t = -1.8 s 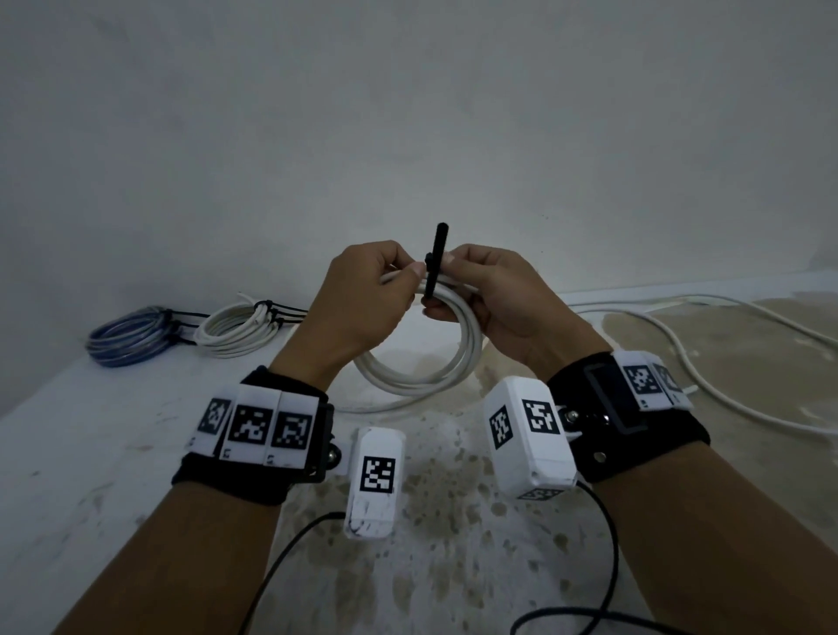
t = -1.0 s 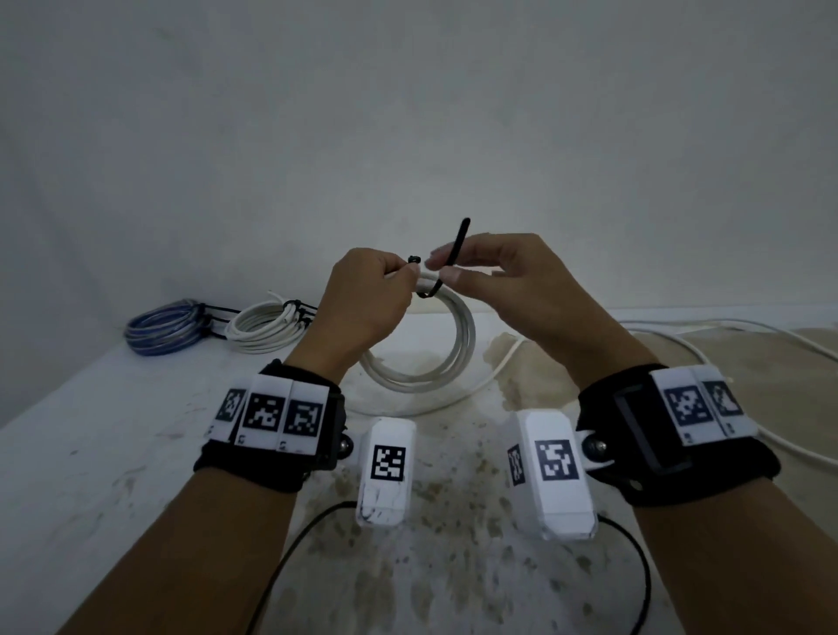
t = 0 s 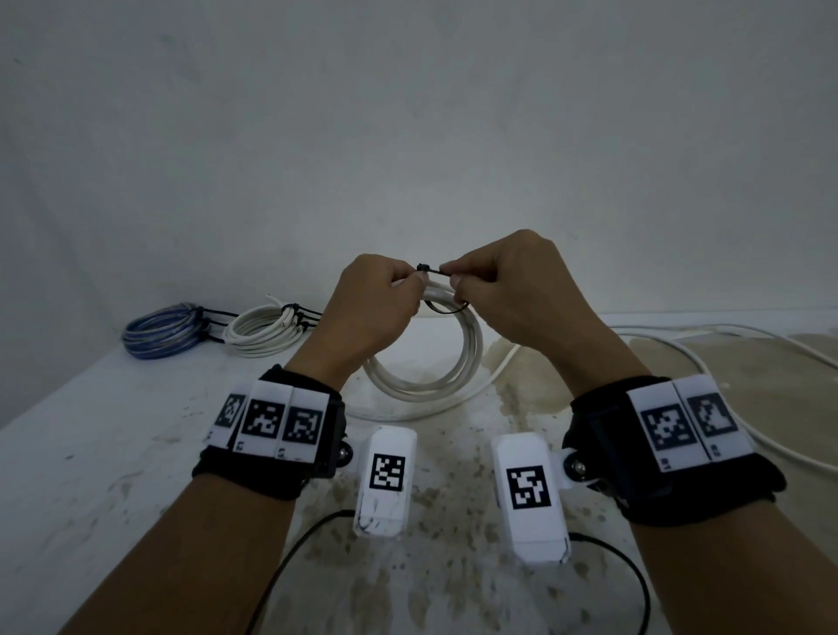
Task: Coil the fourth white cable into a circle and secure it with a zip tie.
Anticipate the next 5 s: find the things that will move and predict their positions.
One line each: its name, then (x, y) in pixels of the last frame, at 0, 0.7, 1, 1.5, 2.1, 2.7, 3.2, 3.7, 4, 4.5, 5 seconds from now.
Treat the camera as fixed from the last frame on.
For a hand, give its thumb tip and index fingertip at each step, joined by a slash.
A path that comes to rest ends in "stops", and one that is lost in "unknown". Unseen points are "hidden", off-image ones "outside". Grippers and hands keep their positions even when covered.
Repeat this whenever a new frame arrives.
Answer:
coiled white cable: (423, 342) (427, 346) (423, 339) (448, 356) (463, 367) (473, 365) (475, 361) (458, 337) (447, 325) (442, 322) (442, 329)
black zip tie: (448, 295) (451, 295) (451, 294) (478, 309) (489, 309) (490, 281) (491, 272) (469, 266) (446, 254) (445, 245) (447, 237)
left hand: (421, 271)/(419, 309) (426, 276)/(435, 309) (445, 275)/(453, 291) (467, 290)/(471, 321) (479, 298)/(469, 336) (473, 285)/(468, 324) (467, 278)/(486, 294) (449, 257)/(467, 271) (422, 242)/(449, 252) (421, 235)/(447, 250) (424, 240)/(438, 248)
right hand: (459, 271)/(444, 266) (464, 271)/(446, 267) (445, 275)/(451, 274) (468, 272)/(475, 286) (478, 264)/(486, 288) (483, 263)/(493, 289) (481, 254)/(494, 284) (486, 244)/(472, 293) (453, 278)/(449, 290) (447, 256)/(444, 277) (441, 255)/(445, 263)

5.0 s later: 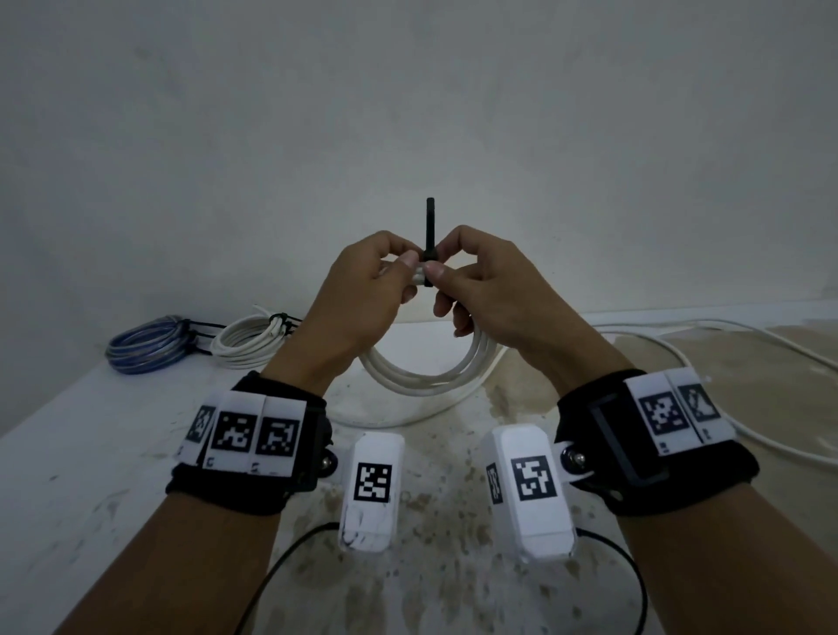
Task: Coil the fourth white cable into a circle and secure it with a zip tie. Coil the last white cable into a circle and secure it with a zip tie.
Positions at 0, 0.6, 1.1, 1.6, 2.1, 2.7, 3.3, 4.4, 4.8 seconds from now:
coiled white cable: (428, 334) (424, 343) (431, 356) (431, 357) (439, 358) (391, 358) (224, 323) (237, 327) (242, 332)
black zip tie: (429, 244) (430, 252) (458, 258) (462, 255) (464, 253) (427, 252) (285, 244) (294, 309) (296, 324)
left hand: (408, 247)/(422, 254) (430, 253)/(440, 276) (456, 299)/(464, 306) (456, 297)/(460, 310) (454, 293)/(454, 311) (404, 284)/(406, 297) (128, 238)/(153, 271) (222, 430)/(191, 425) (211, 436)/(188, 440)
right hand: (424, 262)/(429, 269) (443, 256)/(431, 264) (446, 269)/(432, 299) (448, 263)/(432, 294) (451, 259)/(442, 293) (407, 254)/(389, 291) (215, 237)/(204, 279) (238, 336)/(259, 335) (307, 334)/(307, 339)

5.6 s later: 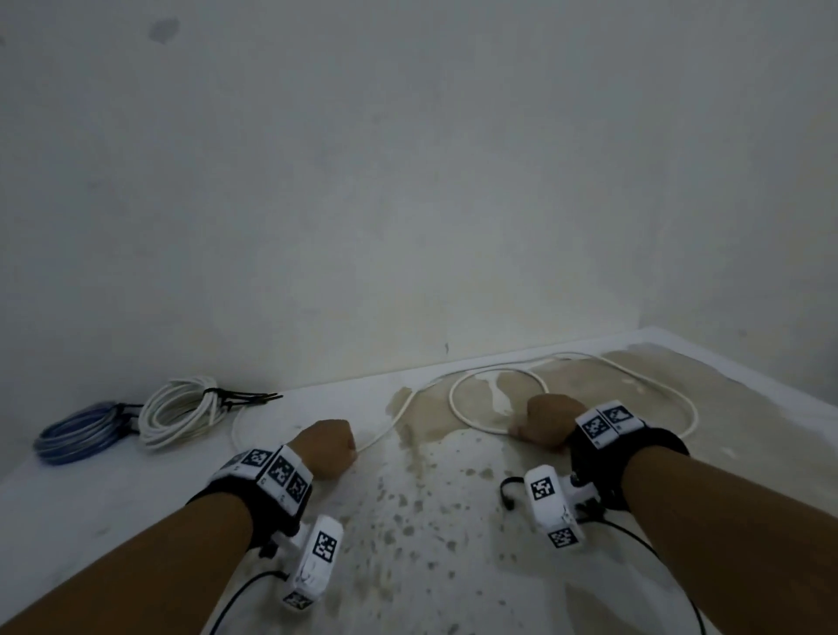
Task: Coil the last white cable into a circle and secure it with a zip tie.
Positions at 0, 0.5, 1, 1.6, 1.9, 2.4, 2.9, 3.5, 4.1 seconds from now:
long loose white cable: (524, 373) (521, 362) (514, 360) (479, 409) (520, 400) (499, 390) (342, 332) (364, 422) (445, 430)
black zip tie with curved end: (511, 484) (511, 484) (511, 484) (511, 484) (511, 484) (511, 484) (511, 484) (539, 511) (566, 537)
left hand: (355, 448)/(346, 454) (408, 351)/(408, 364) (398, 351)/(402, 357) (341, 439)/(339, 448) (304, 398)/(303, 418) (361, 489)/(359, 493) (265, 346)/(282, 363) (290, 292)/(296, 303) (428, 332)/(433, 338)
right hand: (504, 428)/(539, 437) (574, 417)/(583, 428) (572, 388)/(592, 405) (520, 342)/(514, 342) (520, 434)/(546, 433) (484, 373)/(501, 394) (411, 221)/(404, 243) (410, 406)/(427, 436) (501, 483)/(540, 478)

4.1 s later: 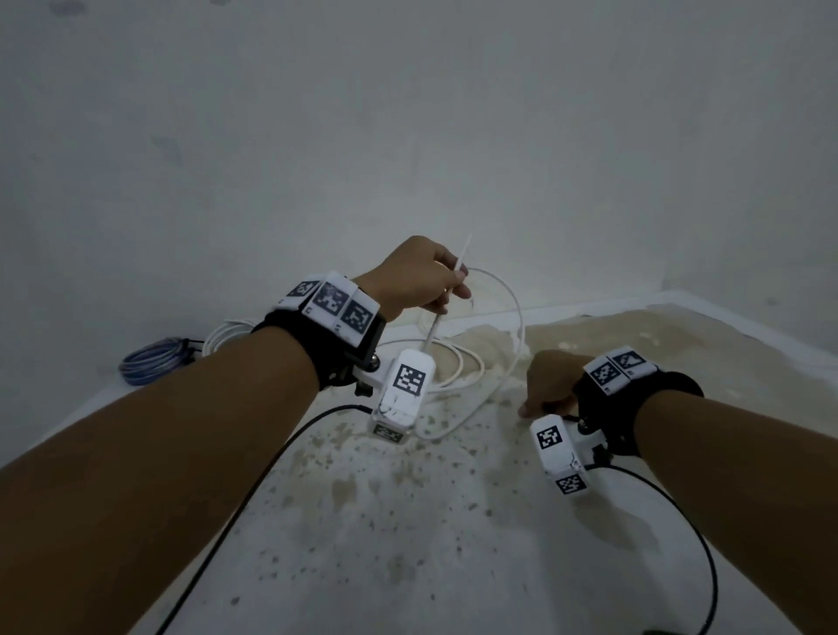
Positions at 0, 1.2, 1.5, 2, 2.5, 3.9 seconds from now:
long loose white cable: (471, 356) (456, 367) (438, 345) (375, 328) (366, 346) (407, 296)
black zip tie with curved end: (571, 419) hidden hidden hidden (631, 462) (631, 462)
left hand: (460, 268)/(463, 275) (393, 339)/(394, 351) (389, 285)/(390, 269) (336, 269)/(352, 284) (349, 266)/(362, 280) (381, 212)/(371, 238)
right hand: (518, 412)/(553, 406) (565, 342)/(565, 353) (499, 270)/(482, 289) (417, 259)/(408, 278) (389, 285)/(379, 296) (426, 278)/(432, 277)

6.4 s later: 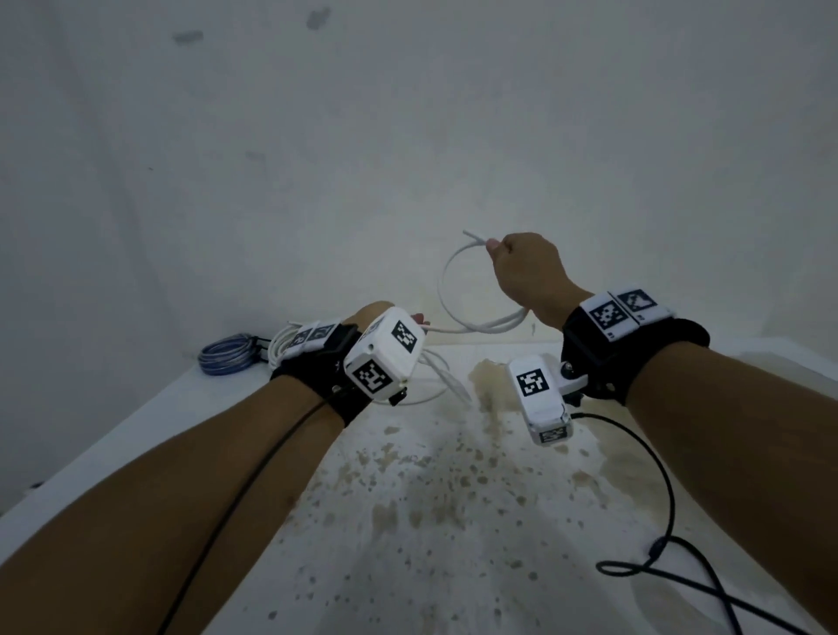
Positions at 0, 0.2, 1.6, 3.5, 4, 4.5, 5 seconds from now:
long loose white cable: (471, 308) (465, 315) (397, 336) (369, 283) (394, 295) (429, 321) (404, 321)
right hand: (495, 237)/(506, 272) (492, 250)/(504, 280) (450, 271)/(449, 289) (452, 289)/(427, 291) (439, 233)/(409, 260) (476, 252)/(446, 264) (424, 266)/(416, 291)

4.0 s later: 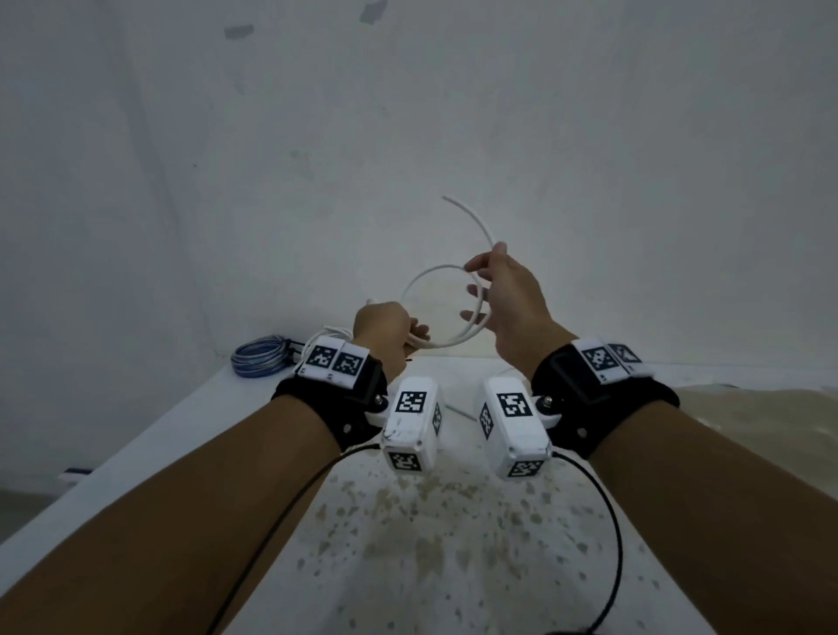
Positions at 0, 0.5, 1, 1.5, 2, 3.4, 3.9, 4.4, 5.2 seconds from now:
long loose white cable: (445, 308) (483, 337) (456, 337) (448, 331) (445, 325) (454, 329) (504, 278) (506, 302) (482, 302)
left hand: (392, 319)/(409, 317) (451, 354)/(454, 369) (433, 292)/(452, 296) (439, 255)/(443, 278) (450, 242)/(452, 272) (444, 239)/(434, 274) (457, 331)/(467, 328) (441, 313)/(454, 312) (451, 264)/(474, 280)
right hand: (501, 242)/(467, 272) (539, 264)/(507, 277) (482, 279)/(473, 306) (468, 289)/(458, 318) (489, 264)/(496, 268) (468, 268)/(456, 298) (561, 248)/(539, 270) (562, 254)/(551, 282) (531, 266)/(520, 292)

